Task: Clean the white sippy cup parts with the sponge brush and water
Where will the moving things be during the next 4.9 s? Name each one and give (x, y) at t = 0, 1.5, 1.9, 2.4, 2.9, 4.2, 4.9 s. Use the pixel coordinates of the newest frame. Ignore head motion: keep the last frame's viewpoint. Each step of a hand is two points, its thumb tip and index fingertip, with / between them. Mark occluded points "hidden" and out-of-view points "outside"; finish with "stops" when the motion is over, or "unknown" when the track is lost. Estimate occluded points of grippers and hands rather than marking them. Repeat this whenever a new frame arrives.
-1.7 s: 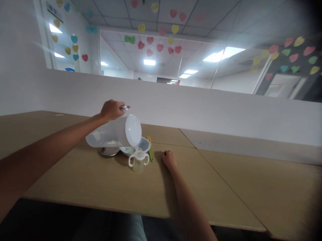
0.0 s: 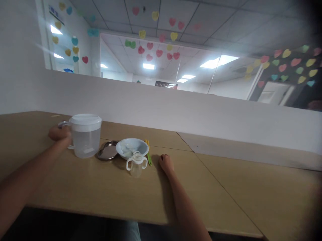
yellow sponge brush with green handle: (148, 150) (159, 147) (147, 138) (140, 144) stops
clear valve disc with weighted straw: hidden (128, 137) (133, 130) (132, 139) (129, 143) (124, 148) (123, 149)
left hand: (65, 126)/(61, 127) (131, 141)/(131, 142) (133, 134)/(133, 132) (131, 142)/(132, 140) (126, 146)/(126, 145) stops
right hand: (162, 157)/(160, 159) (157, 155)/(157, 155) (151, 153)/(149, 149) (147, 157)/(144, 153) (147, 157)/(144, 155) (146, 152)/(144, 151) (146, 154)/(144, 152)

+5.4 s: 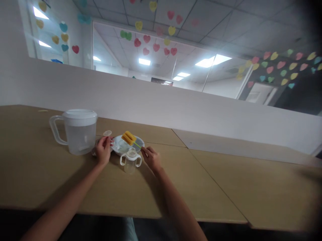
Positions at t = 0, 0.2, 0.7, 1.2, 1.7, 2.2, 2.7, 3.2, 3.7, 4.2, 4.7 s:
yellow sponge brush with green handle: (134, 142) (136, 141) (136, 142) (135, 143) (135, 143) (136, 143) (135, 143) (135, 143) (136, 143) (139, 141) (142, 139)
clear valve disc with weighted straw: (103, 135) (98, 131) (105, 141) (103, 141) hidden hidden hidden hidden hidden hidden hidden
clear dome cap: hidden hidden hidden hidden hidden hidden hidden hidden hidden (128, 142) (113, 140)

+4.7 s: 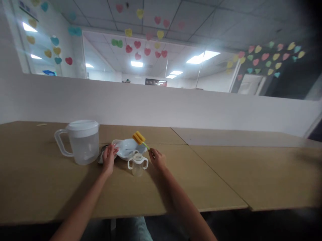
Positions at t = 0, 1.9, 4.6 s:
yellow sponge brush with green handle: (143, 142) (155, 141) (142, 150)
clear dome cap: (116, 146) hidden (123, 146)
right hand: (150, 150)/(149, 150) (158, 150)/(158, 155) (149, 156)/(149, 161)

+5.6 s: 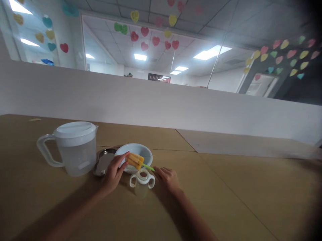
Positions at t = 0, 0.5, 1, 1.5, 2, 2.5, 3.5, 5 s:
yellow sponge brush with green handle: (142, 165) (147, 158) (146, 159) (154, 153) (152, 154) (151, 154) (151, 156) (150, 157)
clear dome cap: (129, 159) (109, 153) (110, 155) (108, 158) stops
clear silicone spout: (132, 166) (132, 166) (132, 166) (132, 166) (135, 163) (135, 162) (131, 151) (102, 160)
left hand: (125, 162)/(128, 154) (105, 155)/(112, 148) (107, 157)/(111, 152) (128, 154)/(130, 153) (139, 163)/(138, 163) (138, 165)/(140, 163) (135, 160)/(137, 148) (102, 162)/(106, 159)
right hand: (154, 172)/(153, 170) (158, 167)/(157, 168) (156, 168)/(155, 170) (161, 164)/(159, 166) (159, 164)/(158, 167) (159, 165)/(158, 168) (158, 166)/(158, 169) (158, 168)/(156, 167)

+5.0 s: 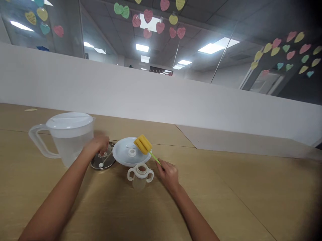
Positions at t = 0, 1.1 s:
clear silicone spout: (101, 153) (99, 160)
left hand: (101, 154)/(104, 152) (131, 157)/(132, 155)

